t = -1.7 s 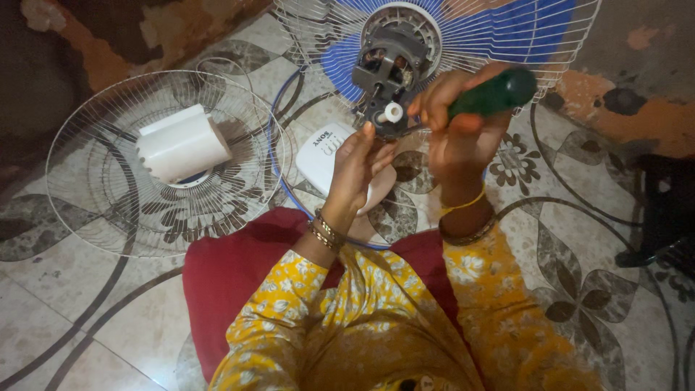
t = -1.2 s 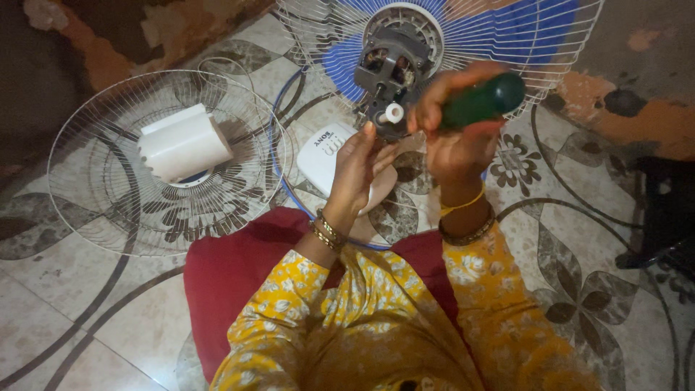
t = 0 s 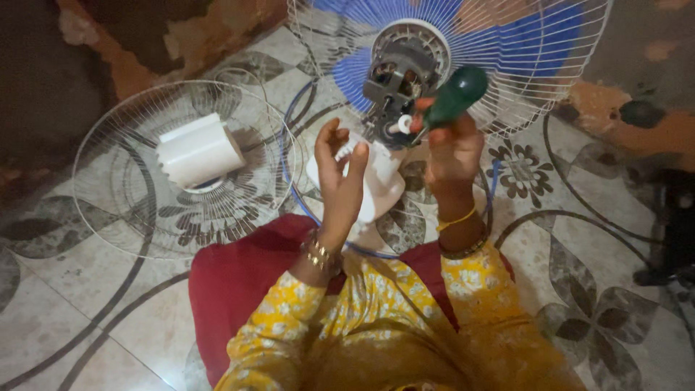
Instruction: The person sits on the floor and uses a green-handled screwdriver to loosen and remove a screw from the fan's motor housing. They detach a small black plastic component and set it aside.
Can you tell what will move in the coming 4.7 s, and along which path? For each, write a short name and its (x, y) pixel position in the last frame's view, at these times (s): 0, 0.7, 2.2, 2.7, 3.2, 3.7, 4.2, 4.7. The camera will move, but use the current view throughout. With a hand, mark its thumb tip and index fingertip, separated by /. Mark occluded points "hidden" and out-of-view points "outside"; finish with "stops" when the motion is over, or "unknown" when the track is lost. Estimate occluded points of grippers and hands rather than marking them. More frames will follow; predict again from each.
green-handled screwdriver: (443, 109) (421, 109) (425, 109) (422, 108) (401, 138) (371, 139) (402, 113) (424, 95)
black plastic gearbox with white knob: (397, 130) hidden hidden (393, 151) (380, 145) (376, 141) hidden hidden
left hand: (365, 143)/(336, 117) (426, 123)/(437, 85) (435, 137)/(433, 110) (433, 133)/(435, 106) (418, 151)/(410, 129) (417, 141)/(394, 129) (432, 129)/(403, 104) (410, 121)/(412, 92)
right hand: (441, 133)/(429, 102) (391, 132)/(389, 116) (381, 154)/(386, 130) (375, 160)/(388, 128) (371, 160)/(381, 131) (372, 157)/(384, 129) (368, 162)/(379, 135) (369, 153)/(383, 130)

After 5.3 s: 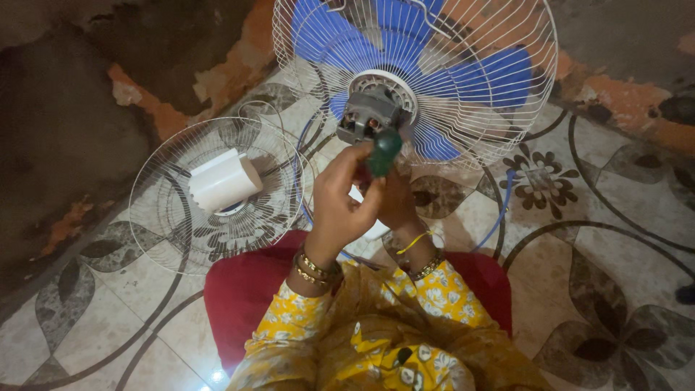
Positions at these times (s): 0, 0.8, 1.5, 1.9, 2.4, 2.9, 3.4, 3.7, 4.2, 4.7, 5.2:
green-handled screwdriver: (381, 157) (367, 167) (362, 184) (382, 193) (369, 183) (382, 194) (371, 184) (383, 194) (394, 178) (385, 179) (362, 175)
left hand: (378, 179)/(374, 150) (377, 180)/(374, 147) (379, 188)/(379, 166) (384, 196)/(384, 176) (379, 191)/(372, 156) (384, 197)/(388, 176) (379, 191)/(382, 167) (383, 194)/(388, 172) (397, 183)/(390, 161) (392, 184)/(384, 160) (377, 180)/(373, 154)
right hand: (360, 181)/(370, 159) (357, 182)/(368, 166) (361, 188)/(368, 162) (361, 187)/(370, 161) (354, 187)/(366, 160) (359, 193)/(360, 183) (359, 185)/(362, 171) (366, 185)/(370, 169) (385, 176)/(371, 165) (362, 182)/(374, 158) (357, 181)/(364, 161)

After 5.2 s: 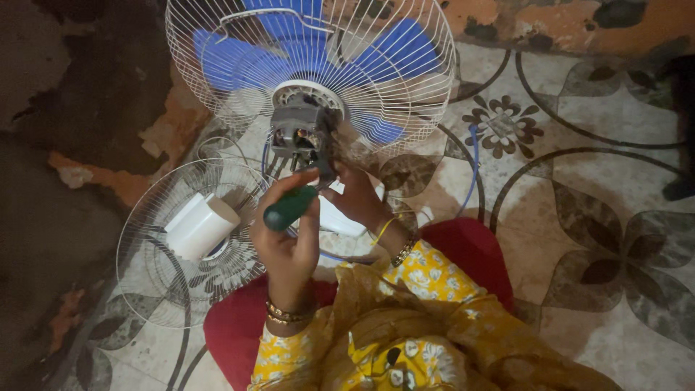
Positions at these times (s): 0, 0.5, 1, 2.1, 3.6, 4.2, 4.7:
green-handled screwdriver: (298, 201) (292, 210) (302, 224) (301, 224) (321, 196) (350, 140) (387, 144)
black plastic gearbox with white knob: (321, 172) (318, 177) (323, 178) (329, 180) hidden (311, 187) (317, 178)
left hand: (316, 200)/(300, 178) (316, 202)/(272, 190) (324, 219)/(306, 204) (323, 220)/(302, 198) (326, 189)/(320, 171) (306, 186)/(291, 168) (275, 179)/(280, 177)
right hand: (321, 191)/(322, 170) (320, 195)/(322, 166) (320, 195)/(328, 167) (329, 192)/(335, 165) (325, 187)/(326, 167) (329, 155)/(327, 132) (356, 154)/(359, 135)

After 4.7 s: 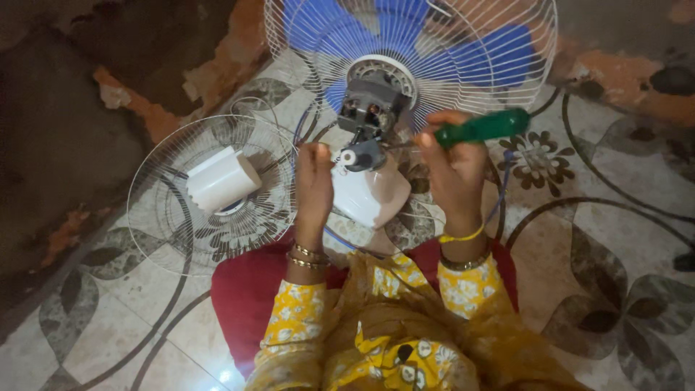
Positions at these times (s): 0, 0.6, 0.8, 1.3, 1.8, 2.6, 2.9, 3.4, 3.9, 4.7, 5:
green-handled screwdriver: (456, 134) (467, 150) (486, 164) (477, 174) (450, 164) (453, 160) (450, 154) (423, 147) (418, 152) (405, 153) (396, 150)
black plastic gearbox with white knob: (363, 155) (384, 157) (382, 156) (373, 155) (379, 155) (387, 155) (388, 154) (385, 158) (383, 161) (364, 156) (370, 160)
left hand: (324, 145)/(325, 145) (380, 174)/(368, 171) (362, 168)/(364, 164) (352, 164)/(364, 157) (359, 162)/(366, 156) (369, 160)/(371, 153) (369, 158)/(372, 153) (360, 156)/(367, 157) (394, 175)/(382, 143) (395, 171)/(393, 137) (396, 163)/(382, 145)
right hand: (423, 136)/(430, 119) (447, 142)/(444, 134) (468, 162)/(468, 146) (459, 173)/(455, 158) (428, 156)/(431, 151) (431, 155)/(431, 151) (426, 149)/(427, 149) (393, 156)/(436, 134) (398, 162)/(426, 137) (398, 164)/(402, 145) (381, 170)/(405, 131)

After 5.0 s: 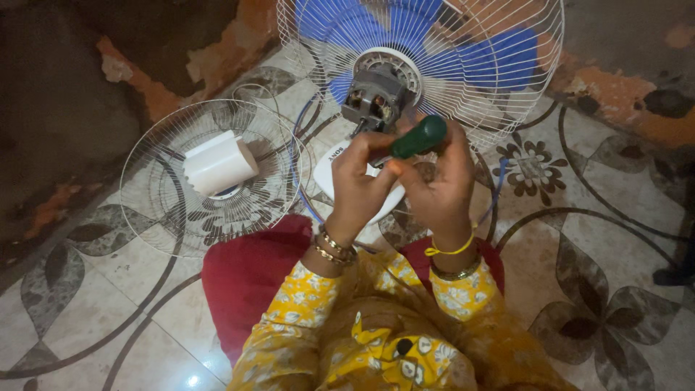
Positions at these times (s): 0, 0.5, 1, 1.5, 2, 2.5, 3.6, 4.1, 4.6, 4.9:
green-handled screwdriver: (409, 143) (403, 136) (402, 145) (389, 164) (411, 159) (423, 152) (457, 148) (452, 130) (428, 130) (416, 131)
black plastic gearbox with white knob: (379, 153) (376, 149) (384, 134) (392, 133) (392, 134) (392, 135) (382, 145) (372, 143) stops
left hand: (404, 158)/(392, 139) (399, 154)/(391, 131) (390, 167)/(387, 137) (400, 164)/(397, 138) (405, 162)/(402, 137) (407, 161)/(408, 133) (391, 157)/(378, 137) (371, 148)/(370, 138) (370, 148)/(358, 124) (379, 150)/(363, 125)
right hand: (393, 162)/(420, 125) (400, 147)/(412, 117) (387, 157)/(413, 123) (380, 171)/(405, 143) (399, 168)/(426, 141) (428, 164)/(442, 135) (447, 149)/(485, 124) (459, 131)/(468, 102) (421, 139)/(447, 104) (409, 144)/(427, 111)

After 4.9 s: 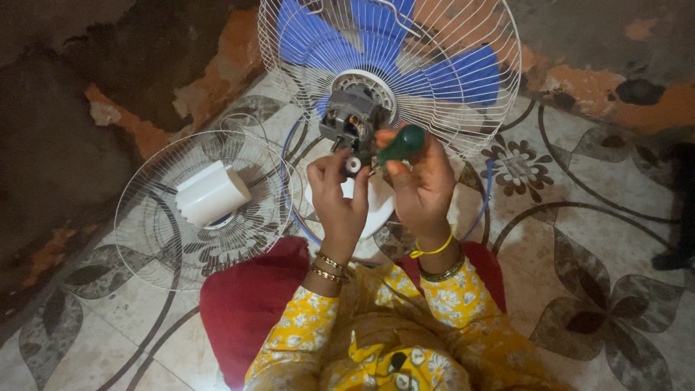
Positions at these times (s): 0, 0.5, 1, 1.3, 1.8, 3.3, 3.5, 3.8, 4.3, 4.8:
green-handled screwdriver: (395, 149) (384, 155) (396, 164) (397, 170) (391, 170) (399, 172) (402, 182) (399, 184) (393, 180) (392, 179)
left hand: (365, 168)/(346, 147) (381, 170)/(374, 141) (381, 174)/(375, 168) (380, 174)/(381, 163) (377, 175)/(378, 165) (379, 174)/(383, 162) (380, 177)/(382, 165) (381, 178)/(383, 163) (379, 175)/(380, 160) (376, 174)/(376, 166)
right hand: (390, 161)/(404, 129) (385, 170)/(384, 138) (376, 179)/(390, 142) (385, 177)/(402, 147) (386, 180)/(387, 151) (396, 181)/(414, 149) (380, 190)/(404, 162) (381, 192)/(406, 161) (390, 187)/(407, 162) (377, 189)/(407, 159)

